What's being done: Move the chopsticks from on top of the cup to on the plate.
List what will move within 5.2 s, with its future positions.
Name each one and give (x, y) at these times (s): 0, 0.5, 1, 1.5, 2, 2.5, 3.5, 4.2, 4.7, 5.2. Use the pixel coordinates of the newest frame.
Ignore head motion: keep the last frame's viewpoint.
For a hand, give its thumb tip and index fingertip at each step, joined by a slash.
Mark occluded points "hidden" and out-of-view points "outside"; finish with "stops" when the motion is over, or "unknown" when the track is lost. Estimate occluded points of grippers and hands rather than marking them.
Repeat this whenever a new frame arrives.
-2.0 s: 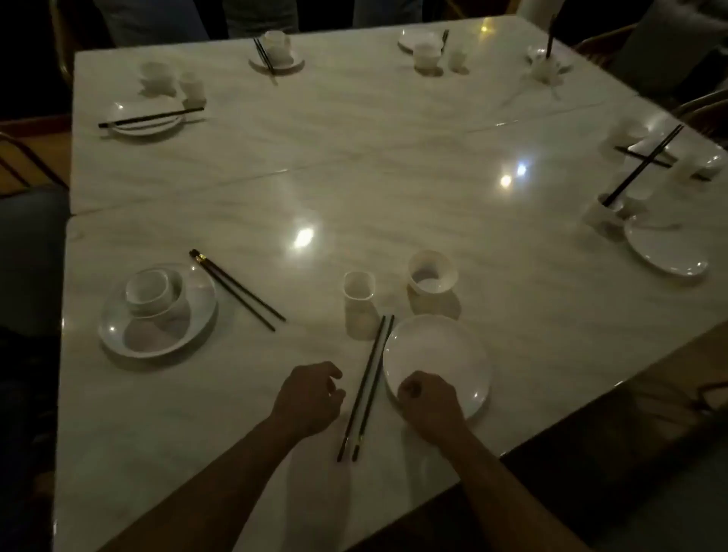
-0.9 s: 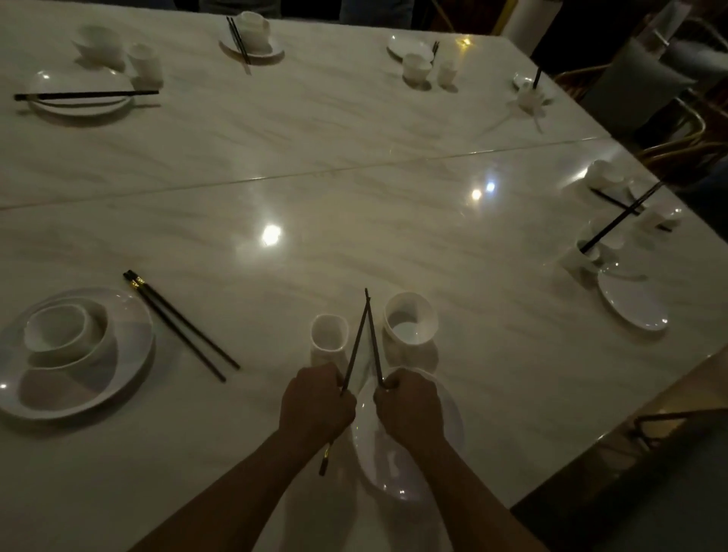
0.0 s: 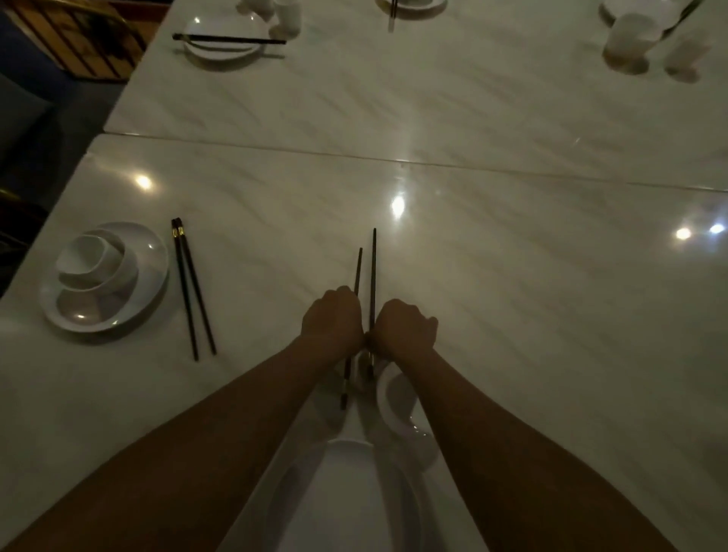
black chopstick with gold band: (351, 328) (352, 327) (352, 327) (352, 327) (352, 327) (352, 327) (352, 327) (352, 327) (352, 328) (307, 326)
small white cup: (305, 372) (305, 372) (280, 389) (223, 507) (224, 528) (221, 536) hidden hidden (215, 534) (215, 534)
small white bowl: (404, 401) (404, 401) (404, 401) (404, 401) (404, 401) (408, 400) outside stops
left hand: (361, 339)/(347, 310) (353, 328)/(329, 285) (287, 423)/(281, 354) outside/(217, 468) outside/(214, 492) outside/(205, 478) (285, 550)/(243, 480) (309, 457)/(296, 420) (354, 339)/(341, 335) (308, 339)/(301, 327)
right hand: (365, 335)/(384, 328) (396, 320)/(403, 325) (393, 372)/(406, 336) (397, 448)/(425, 405) (402, 480)/(431, 430) (385, 460)/(413, 361) outside/(473, 502) (452, 483)/(455, 452) (393, 336)/(399, 328) (365, 320)/(373, 316)

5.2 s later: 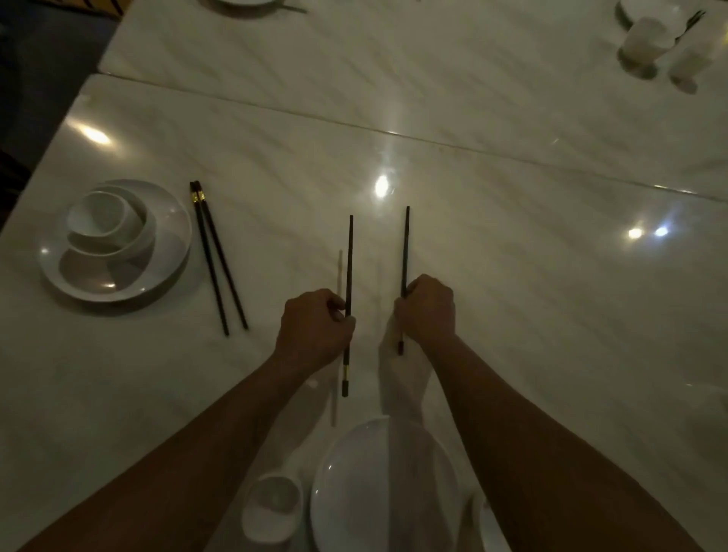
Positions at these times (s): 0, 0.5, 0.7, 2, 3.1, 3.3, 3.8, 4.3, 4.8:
black chopstick with gold band: (348, 305) (384, 432) (383, 478) (383, 493) stops
black chopstick with gold band: (404, 281) (466, 338) (495, 385) (407, 503) (388, 495) (389, 493) (388, 497) stops
left hand: (353, 318)/(343, 305) (394, 447)/(381, 428) (391, 496)/(380, 476) (365, 498)/(353, 465) (308, 503)/(312, 463) (311, 504)/(312, 460) (314, 497)/(312, 458) (339, 485)/(330, 450) (537, 490)/(522, 455)
right hand: (403, 301)/(409, 297) (460, 366)/(466, 349) (488, 416)/(493, 394) (405, 531)/(410, 500) (376, 520)/(395, 501) (378, 519)/(397, 500) (378, 521)/(395, 503) (389, 519)/(409, 503) (606, 538)/(603, 522)

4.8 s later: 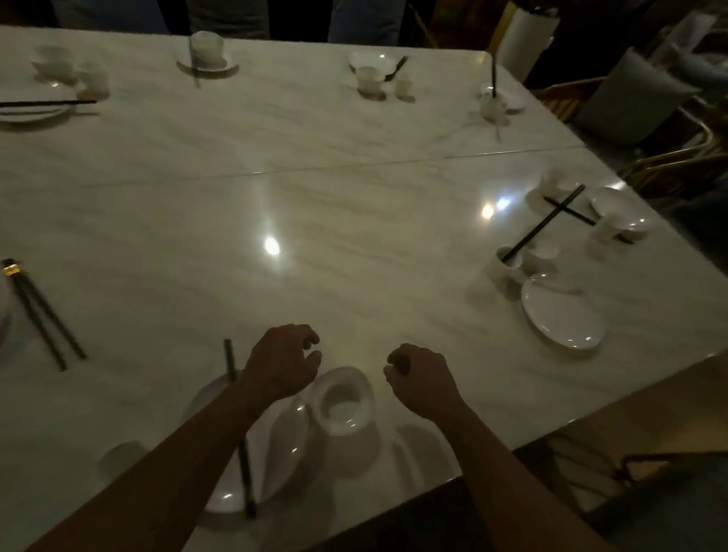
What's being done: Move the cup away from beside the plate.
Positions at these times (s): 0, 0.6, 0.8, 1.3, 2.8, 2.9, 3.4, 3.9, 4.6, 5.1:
black chopstick with gold band: (543, 222) (543, 222) (543, 222) (543, 222) (477, 228) (477, 228) (479, 234) stops
black chopstick with gold band: (545, 224) (545, 224) (545, 224) (545, 224) (490, 232) stops
small white cup: (506, 264) (506, 264) (506, 264) (506, 264) (506, 264) (506, 264) (504, 261) (515, 295) (527, 326) (529, 325)
small white bowl: (540, 255) (540, 255) (540, 255) (540, 255) (540, 255) (540, 255) (533, 245) (569, 248) (619, 296) (613, 295)
left hand: (323, 351)/(316, 339) (511, 287)/(496, 278) (516, 275)/(500, 256) (520, 239)/(518, 230) (485, 235)/(479, 237) (486, 231)/(480, 236) (523, 271)/(500, 243) (532, 306)/(511, 278) (546, 341)/(521, 306) (554, 336)/(518, 306)
right hand: (387, 367)/(389, 361) (597, 333)/(595, 331) (594, 290)/(591, 290) (543, 236)/(540, 236) (489, 229)/(489, 223) (486, 229)/(489, 224) (549, 263)/(522, 225) (580, 266)/(562, 227) (633, 319)/(610, 275) (627, 317)/(615, 271)

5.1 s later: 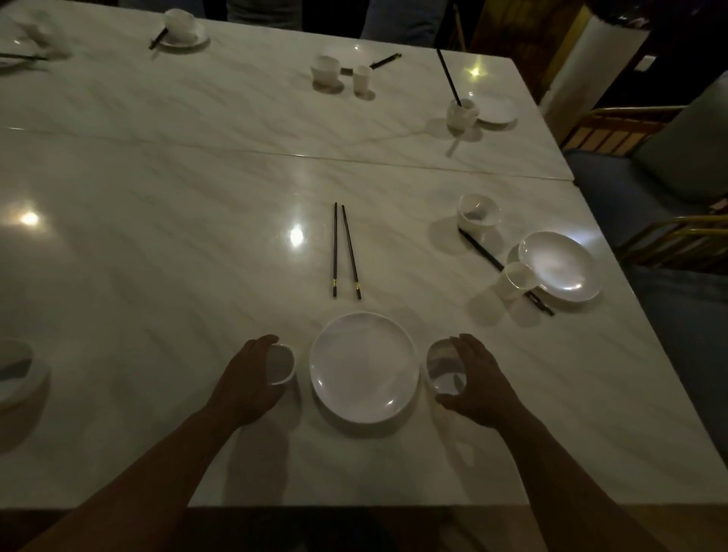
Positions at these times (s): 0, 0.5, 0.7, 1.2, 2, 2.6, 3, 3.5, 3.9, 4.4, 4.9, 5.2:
black chopstick with gold band: (336, 250) (336, 250) (336, 250) (336, 250) (336, 250) (336, 250) (336, 250) (338, 249) (345, 295) (360, 358) stops
black chopstick with gold band: (351, 252) (351, 252) (351, 252) (351, 252) (351, 252) (351, 252) (352, 249) (392, 250) (389, 297) (389, 341) (379, 358) (370, 356)
left hand: (290, 388)/(275, 338) (294, 390)/(271, 346) (292, 390)/(273, 351) (290, 395)/(266, 340) (301, 385)/(281, 329) (315, 281)/(307, 273) (327, 251)/(319, 248) (339, 253)/(334, 252) (352, 298)/(345, 291) (369, 360)/(358, 349) (370, 354)/(358, 344) (351, 328)/(344, 319)
right hand: (432, 400)/(455, 336) (431, 397)/(481, 351) (434, 398)/(469, 362) (436, 400)/(471, 366) (433, 387)/(481, 354) (381, 270)/(381, 270) (353, 257)/(360, 253) (393, 255)/(394, 253) (386, 305)/(390, 302) (388, 347)/(391, 341) (378, 363)/(381, 358) (370, 360)/(373, 357)

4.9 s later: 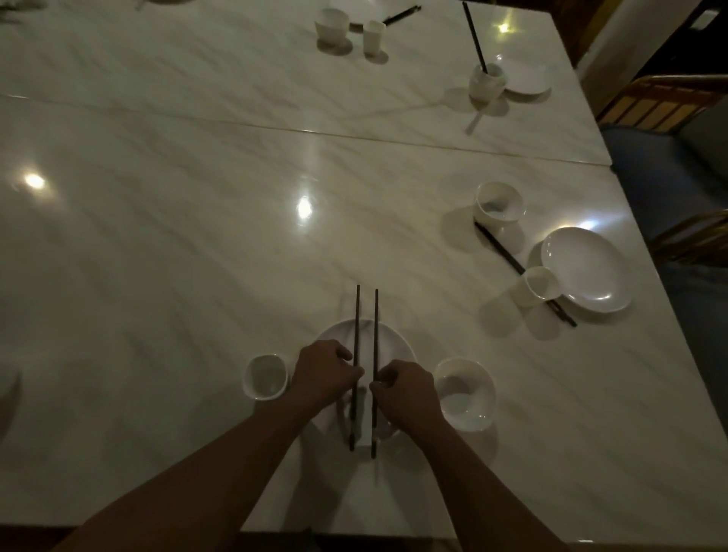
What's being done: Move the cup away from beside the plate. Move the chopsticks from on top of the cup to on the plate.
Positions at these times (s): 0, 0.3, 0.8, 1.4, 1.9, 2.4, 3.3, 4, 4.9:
black chopstick with gold band: (375, 373) (366, 370) (364, 369) (363, 371) (361, 372) (359, 372) hidden hidden hidden
small white cup: (537, 287) (537, 287) (537, 287) (537, 287) (537, 287) (537, 287) (537, 287) (537, 283) (617, 337)
left hand: (366, 371)/(353, 357) (344, 343)/(338, 330) (300, 353)/(293, 332) (291, 359)/(288, 338) (288, 360)/(287, 338) (294, 346)/(287, 326) (514, 313)/(497, 296) (569, 300)/(542, 261) (666, 331)/(620, 326)
right hand: (374, 380)/(378, 373) (366, 377)/(369, 370) (341, 379)/(369, 366) (352, 383)/(365, 377) (351, 381)/(363, 376) (353, 371)/(370, 370) (589, 370)/(585, 361) (636, 305)/(625, 283) (651, 283)/(631, 271)

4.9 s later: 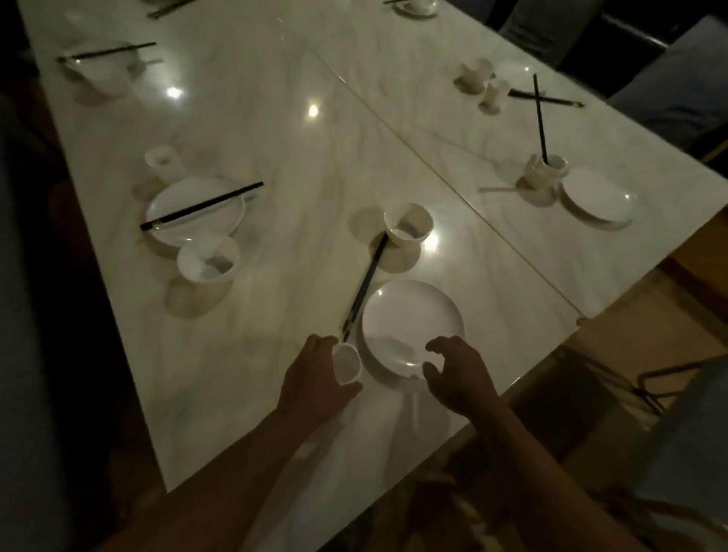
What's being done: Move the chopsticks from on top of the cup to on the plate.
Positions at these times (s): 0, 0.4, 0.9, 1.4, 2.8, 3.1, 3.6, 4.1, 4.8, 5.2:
small white bowl: (407, 224) (407, 224) (407, 224) (407, 224) (477, 274) (480, 281) (481, 277) (482, 289) stops
black chopstick with gold band: (364, 287) (364, 287) (364, 287) (364, 287) (364, 287) (364, 287) (364, 287) (368, 274) (333, 250) (341, 277)
black chopstick with gold band: (367, 288) (367, 288) (367, 288) (367, 288) (367, 288) (367, 288) (367, 288) (367, 288) (366, 283) (363, 264)
left hand: (365, 386)/(338, 340) (376, 386)/(344, 345) (384, 383)/(341, 336) (357, 310)/(343, 296) (379, 294)/(364, 281) (379, 296)/(365, 282) (367, 280)/(358, 273) (371, 273)/(366, 274) (340, 248)/(330, 245) (349, 272)/(337, 266)
right hand: (421, 365)/(425, 346) (438, 379)/(442, 358) (438, 380)/(444, 362) (421, 286)/(429, 260) (469, 306)/(474, 246) (471, 313)/(479, 254) (458, 282)/(463, 251) (429, 253)/(423, 245) (369, 259)/(377, 260) (370, 249)/(371, 257)

